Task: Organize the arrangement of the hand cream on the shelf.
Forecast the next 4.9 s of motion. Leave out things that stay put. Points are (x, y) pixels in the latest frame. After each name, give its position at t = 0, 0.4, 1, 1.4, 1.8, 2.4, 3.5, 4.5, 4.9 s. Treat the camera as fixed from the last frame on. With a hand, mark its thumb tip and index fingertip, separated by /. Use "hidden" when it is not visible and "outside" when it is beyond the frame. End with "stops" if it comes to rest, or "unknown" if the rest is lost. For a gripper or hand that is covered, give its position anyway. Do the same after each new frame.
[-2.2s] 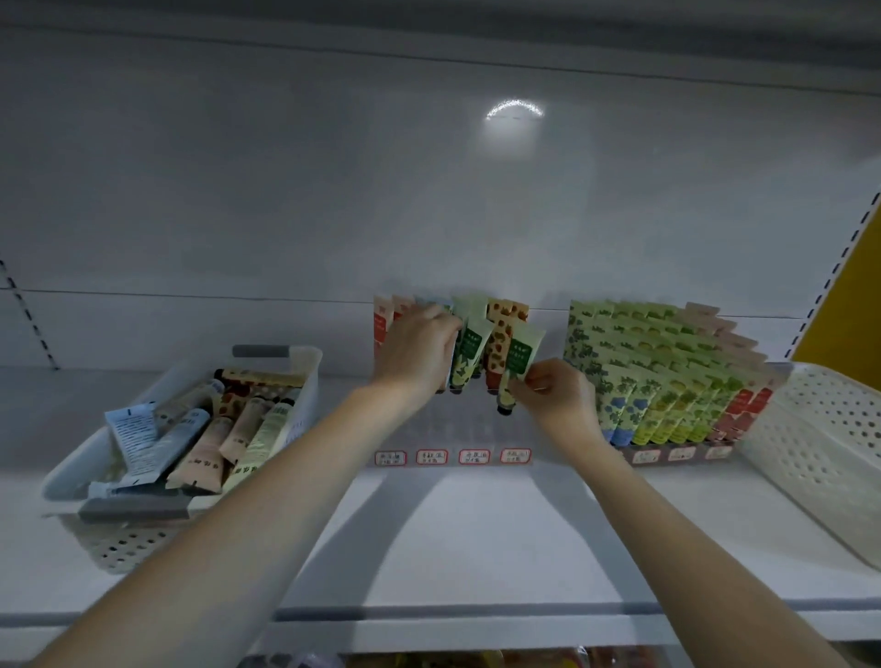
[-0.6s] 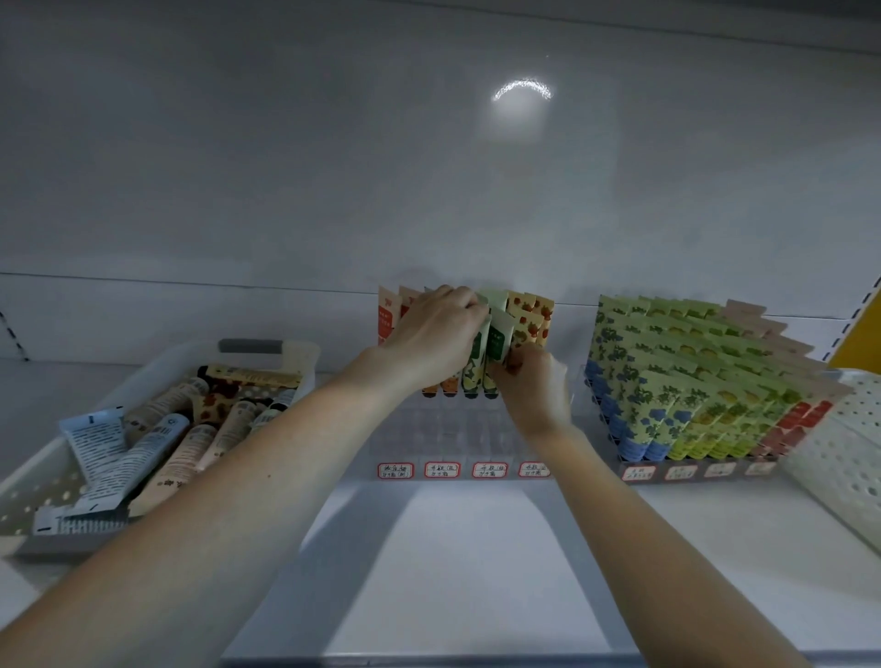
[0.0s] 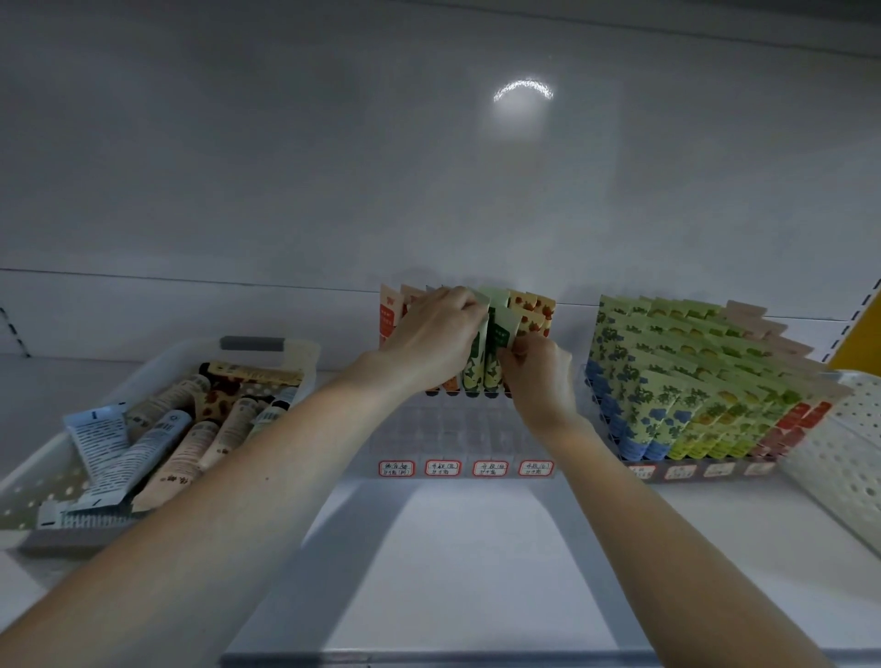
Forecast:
green hand cream tube: (271, 416) (271, 416) (271, 416) (271, 416) (271, 416) (271, 416) (271, 416) (216, 447) (238, 408)
pink and red hand cream tube: hidden hidden hidden hidden hidden hidden (220, 444) (97, 419) (41, 408)
blue and orange hand cream tube: hidden hidden hidden hidden hidden hidden hidden (53, 421) (17, 467)
left hand: (467, 321)/(475, 313) (471, 322)/(490, 304) (459, 315)/(475, 288) (426, 331)/(423, 313) (422, 330)/(444, 289) (423, 328)/(448, 287) (205, 464)/(181, 445) (111, 431)/(92, 439) (73, 458)/(104, 433)
right hand: (508, 346)/(506, 364) (504, 344)/(506, 359) (506, 344)/(507, 355) (515, 322)/(512, 332) (495, 311)/(492, 316) (496, 315)/(496, 319) (241, 416)/(268, 409) (245, 370)/(267, 351) (323, 451)/(329, 434)

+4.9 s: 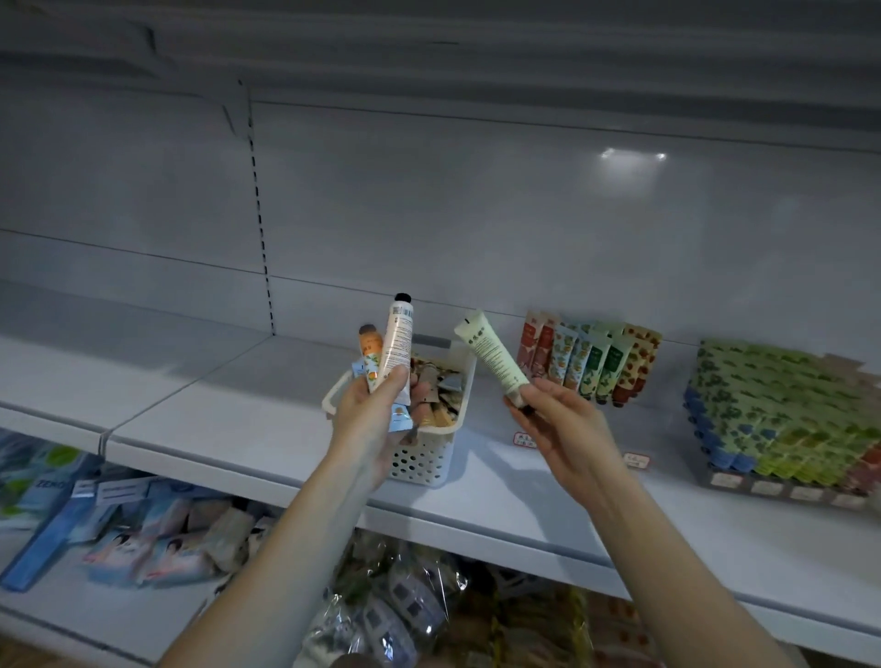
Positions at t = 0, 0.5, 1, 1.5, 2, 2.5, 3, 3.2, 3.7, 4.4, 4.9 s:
green hand cream tube: (493, 355) (501, 430) (572, 462) (625, 369) (596, 375) (597, 375) (601, 367) stops
pink and red hand cream tube: (398, 344) (465, 342) (490, 377) (512, 402) (530, 410) (535, 409) (554, 411) (566, 422) (596, 446) (573, 487) (559, 349)
blue and orange hand cream tube: (379, 372) (431, 362) (454, 391) (476, 416) (495, 413) (499, 414) (511, 416) (518, 424) (519, 455) (509, 410) (438, 354)
left hand: (407, 371)/(407, 365) (464, 371)/(455, 354) (488, 397)/(476, 377) (508, 427)/(494, 404) (525, 430)/(507, 406) (528, 430)/(514, 409) (544, 435)/(527, 411) (555, 447)/(538, 422) (554, 448)/(548, 445) (539, 437)/(517, 405) (464, 363)/(454, 353)
right hand: (520, 391)/(522, 383) (493, 481)/(508, 432) (557, 474)/(557, 468) (616, 378)/(622, 394) (590, 383)/(596, 394) (590, 384)/(596, 392) (623, 368)/(624, 375) (599, 382)/(582, 398) (616, 426)/(611, 424) (560, 502)/(555, 489) (549, 359)/(557, 381)

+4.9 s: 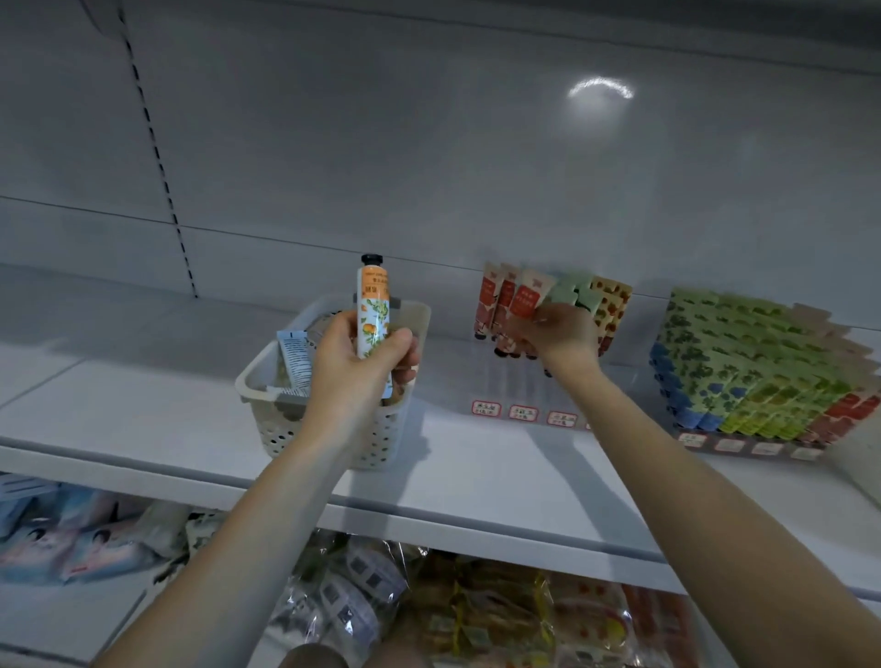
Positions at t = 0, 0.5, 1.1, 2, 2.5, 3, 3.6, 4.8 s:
pink and red hand cream tube: (522, 309) (499, 306) (501, 309) stops
blue and orange hand cream tube: (373, 320) (367, 304) (367, 307) (377, 314) (382, 317) (462, 385) (535, 447) (542, 330)
left hand: (406, 330)/(394, 318) (397, 314)/(385, 296) (400, 316)/(387, 301) (403, 323)/(396, 311) (406, 320)/(400, 314) (478, 397)/(487, 387) (524, 402)/(533, 393) (477, 449)/(473, 438)
right hand: (510, 320)/(519, 344) (499, 311)/(508, 322) (505, 316)/(507, 331) (507, 316)/(510, 329) (507, 312)/(516, 332) (484, 326)/(477, 323) (534, 465)/(530, 445) (547, 345)/(549, 360)

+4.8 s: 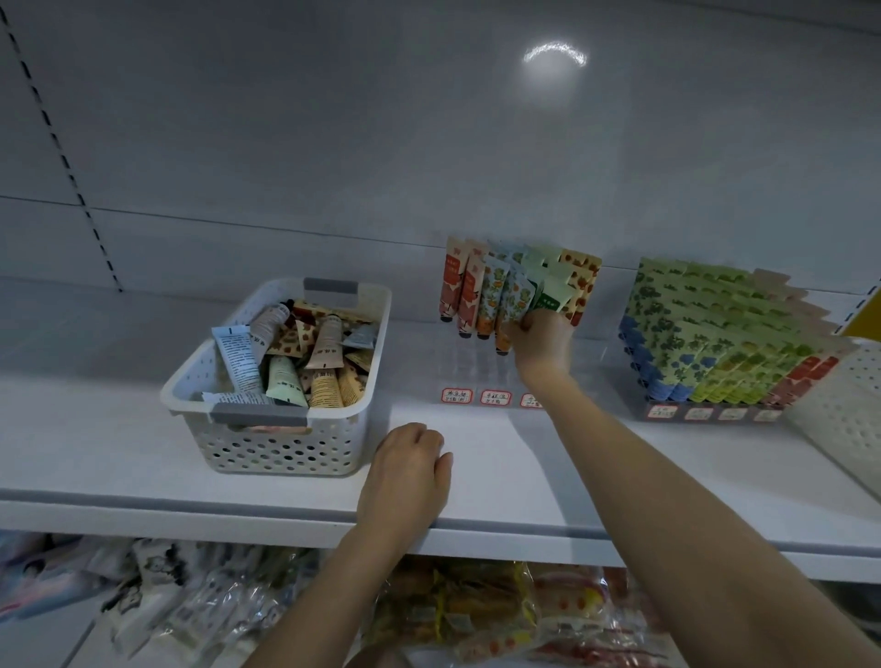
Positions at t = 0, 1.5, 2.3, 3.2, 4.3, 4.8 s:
blue and orange hand cream tube: hidden hidden hidden (316, 316) (494, 425) (505, 300)
pink and red hand cream tube: hidden hidden hidden (270, 288) (417, 457) (438, 453)
pink and red hand cream tube: (328, 343) (328, 343) hidden (248, 260) (389, 456) (409, 450)
left hand: (450, 441)/(445, 429) (353, 328)/(318, 333) (339, 321)/(314, 341) (265, 259)/(288, 266) (455, 475)/(434, 457) (462, 460)/(442, 440)
right hand: (518, 324)/(520, 340) (367, 338)/(369, 334) (356, 359)/(353, 341) (328, 314)/(323, 315) (515, 375)/(512, 389) (517, 270)/(522, 287)

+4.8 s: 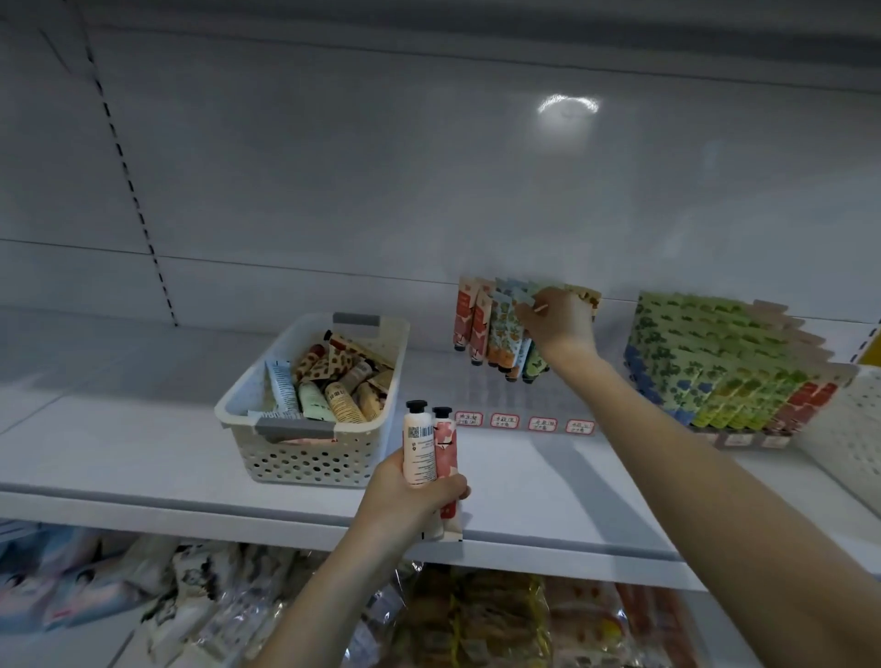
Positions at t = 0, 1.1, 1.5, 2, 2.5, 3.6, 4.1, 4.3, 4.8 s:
blue and orange hand cream tube: (509, 331) (501, 339) (501, 337) (498, 346) stops
pink and red hand cream tube: (446, 466) (453, 446) (450, 444) (466, 442) (478, 419) (468, 312) (462, 325) stops
pink and red hand cream tube: (420, 461) (429, 439) (425, 437) (431, 440) (392, 440) (433, 432) (432, 444) (430, 444) (441, 443)
left hand: (467, 471)/(450, 454) (473, 451)/(456, 432) (470, 447)/(456, 430) (476, 451)/(469, 439) (442, 430)/(432, 415) (455, 430)/(454, 432) (453, 445)/(448, 434) (452, 444)/(448, 433) (467, 442)/(454, 427)
right hand: (519, 303)/(525, 318) (525, 312)/(523, 327) (521, 312)/(522, 325) (478, 359)/(478, 373) (535, 417)/(533, 408) (491, 277)/(495, 293) (492, 292)/(482, 304) (490, 292)/(482, 297) (473, 285)/(478, 291)

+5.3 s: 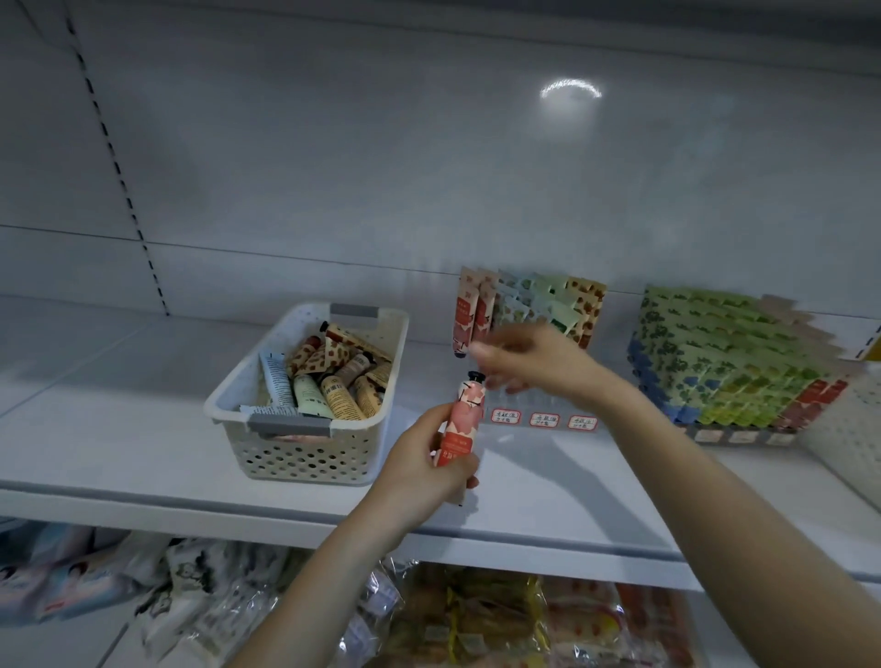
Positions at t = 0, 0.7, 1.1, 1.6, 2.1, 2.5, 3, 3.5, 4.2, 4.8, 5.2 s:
pink and red hand cream tube: (461, 431) (495, 449) (513, 447) (492, 318) (482, 332) stops
green and blue hand cream tubes: (295, 388) (295, 388) (295, 388) (295, 388) (295, 388) (295, 388) (295, 388) (295, 388) (306, 380) (315, 373) (293, 324)
brown patterned hand cream tube: hidden hidden hidden hidden hidden hidden hidden hidden hidden (366, 368) (372, 339)
left hand: (477, 448)/(477, 402) (484, 403)/(494, 402) (485, 390)/(497, 365) (472, 459)/(449, 468) (468, 460)/(449, 466) (468, 461)/(448, 464) (470, 460)/(449, 459) (469, 456)/(455, 454) (353, 389)/(323, 373) (326, 390)/(310, 391) (312, 336)/(286, 323)
right hand: (468, 348)/(471, 355) (506, 437)/(505, 427) (517, 409)/(528, 409) (520, 296)/(516, 305) (507, 311)/(509, 327) (503, 310)/(504, 328) (508, 311)/(509, 328) (505, 302)/(511, 299) (372, 364)/(377, 365) (377, 360)/(369, 356) (385, 306)/(375, 321)

